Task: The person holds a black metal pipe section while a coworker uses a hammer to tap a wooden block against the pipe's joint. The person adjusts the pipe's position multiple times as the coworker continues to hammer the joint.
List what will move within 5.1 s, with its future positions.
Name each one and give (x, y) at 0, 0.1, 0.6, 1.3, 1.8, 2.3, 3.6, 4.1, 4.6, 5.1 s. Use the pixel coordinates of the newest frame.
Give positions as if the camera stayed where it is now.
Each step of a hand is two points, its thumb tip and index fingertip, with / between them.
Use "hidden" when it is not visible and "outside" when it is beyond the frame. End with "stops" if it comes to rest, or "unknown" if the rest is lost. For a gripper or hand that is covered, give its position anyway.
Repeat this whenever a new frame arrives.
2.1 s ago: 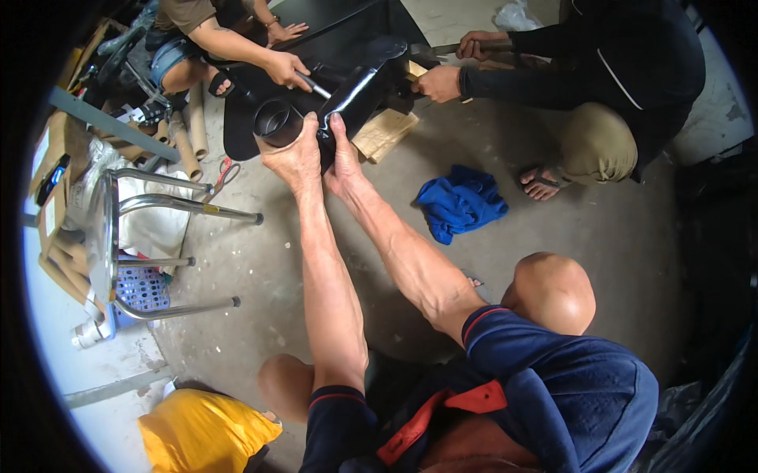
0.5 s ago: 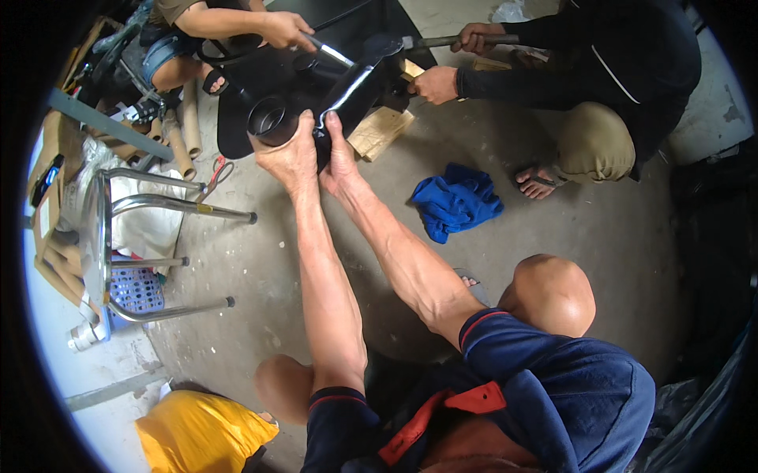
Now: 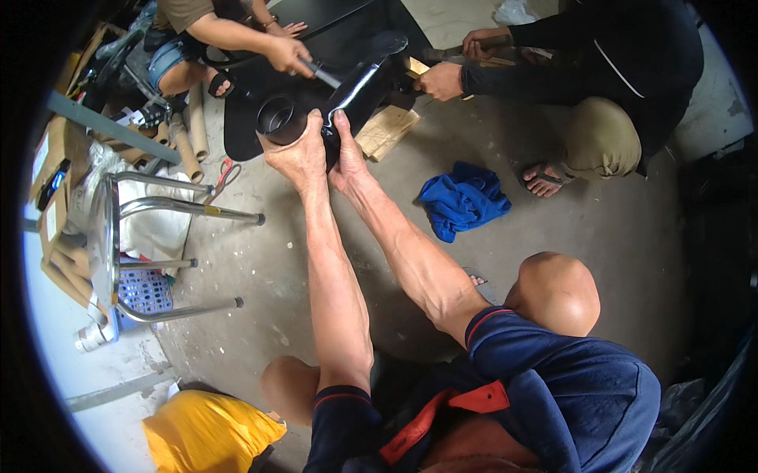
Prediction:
black metal pipe section: (348, 97) (351, 95) (348, 98) (347, 99) (353, 96) (349, 101) (357, 106) (354, 111) stops
left hand: (313, 109)/(287, 110) (317, 110)/(290, 109) (312, 111)/(285, 111) (314, 113)/(287, 115) (314, 110)/(288, 109) (312, 114)/(284, 116) (314, 112)/(292, 106) (309, 118)/(293, 112) (306, 122)/(282, 121) (307, 125)/(287, 120)
right hand: (339, 112)/(320, 122) (341, 112)/(321, 121) (338, 113)/(320, 122) (339, 114)/(319, 124) (343, 112)/(323, 122) (338, 116)/(319, 124) (338, 115)/(321, 127) (335, 119)/(318, 132) stops

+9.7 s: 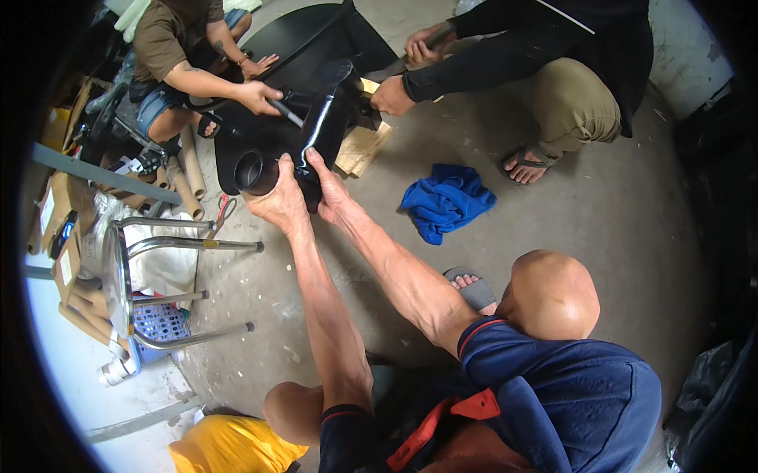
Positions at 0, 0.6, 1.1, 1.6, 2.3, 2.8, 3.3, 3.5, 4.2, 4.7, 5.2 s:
left hand: (283, 155)/(267, 159) (280, 156)/(267, 159) (281, 157)/(269, 159) (283, 155)/(266, 159) (288, 147)/(267, 160) (284, 152)/(265, 164) (293, 149)/(269, 159) (293, 151)/(267, 159) (286, 156)/(266, 161) (294, 145)/(269, 150) (281, 154)/(270, 157)
right hand: (307, 152)/(295, 165) (308, 152)/(294, 166) (309, 151)/(297, 164) (311, 150)/(297, 164) (323, 137)/(294, 151) (317, 139)/(293, 144) (323, 142)/(299, 155) (320, 145)/(299, 159) (312, 150)/(297, 164) (317, 143)/(302, 159) (308, 150)/(294, 172)

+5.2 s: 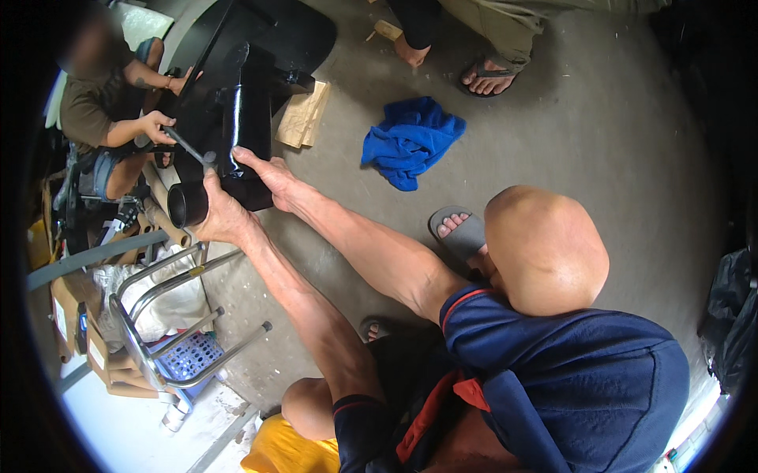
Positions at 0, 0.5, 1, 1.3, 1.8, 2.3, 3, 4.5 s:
black metal pipe section: (250, 132) (249, 135) (248, 131) (246, 132) (246, 133) (244, 136) (291, 88) (264, 152)
left hand: (210, 168)/(202, 176) (207, 173)/(193, 181) (211, 170)/(195, 176) (212, 170)/(193, 179) (211, 174)/(198, 180) (208, 178)/(197, 184) (355, 71)/(303, 76) (266, 187)/(244, 191)
right hand: (237, 149)/(239, 173) (236, 155)/(239, 172) (238, 152)/(240, 168) (239, 151)/(241, 168) (239, 153)/(241, 170) (239, 157)/(240, 169) (277, 34)/(278, 42) (294, 144)/(274, 160)

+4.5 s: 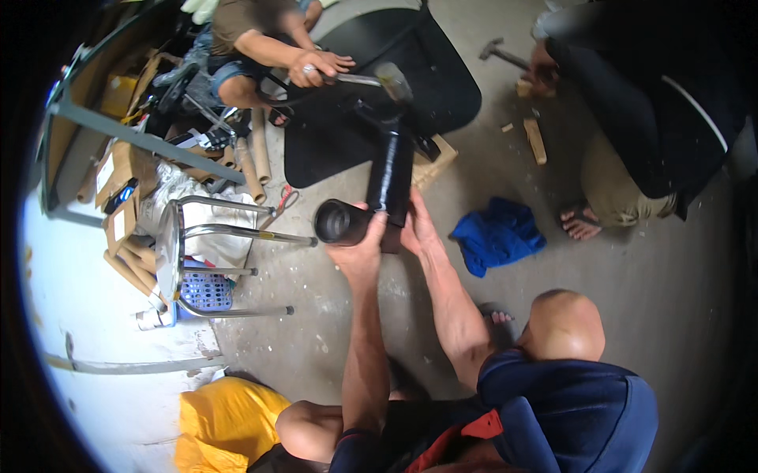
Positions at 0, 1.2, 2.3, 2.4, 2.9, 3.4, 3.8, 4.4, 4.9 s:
black metal pipe section: (388, 183) (384, 167) (375, 170) (376, 169) (377, 169) (381, 167) (383, 165) stops
left hand: (381, 216)/(362, 207) (360, 200)/(338, 180) (347, 201)/(323, 180) (347, 202)/(323, 180) (350, 202)/(326, 182) (355, 201)/(334, 180) (358, 197)/(332, 174) (363, 190)/(340, 168) (361, 191)/(339, 170)
right hand: (412, 189)/(387, 190) (400, 169)/(375, 174) (390, 173)/(366, 175) (391, 173)/(367, 176) (393, 174)/(368, 174) (398, 172)/(359, 173) (402, 170)/(366, 170) (406, 164)/(369, 165) (404, 165)/(371, 165)

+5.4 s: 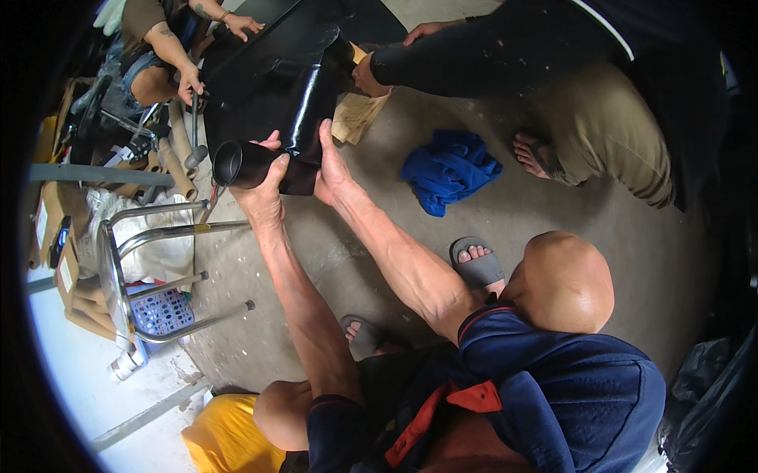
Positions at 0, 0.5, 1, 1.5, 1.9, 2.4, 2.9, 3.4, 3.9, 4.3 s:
left hand: (286, 156)/(258, 138) (293, 150)/(269, 135) (294, 149)/(272, 133) (295, 146)/(278, 132) (296, 146)/(278, 132) (292, 142)/(273, 132) (287, 135)/(273, 134) (287, 134)/(272, 134) (281, 142)/(268, 141) (291, 131)/(276, 133)
right hand: (332, 116)/(287, 130) (335, 112)/(295, 124) (336, 114)/(303, 122) (338, 111)/(302, 121) (338, 112)/(306, 121) (337, 113)/(304, 121) (336, 113)/(303, 120) (337, 112)/(304, 120) (332, 118)/(304, 126) (337, 109)/(308, 118)

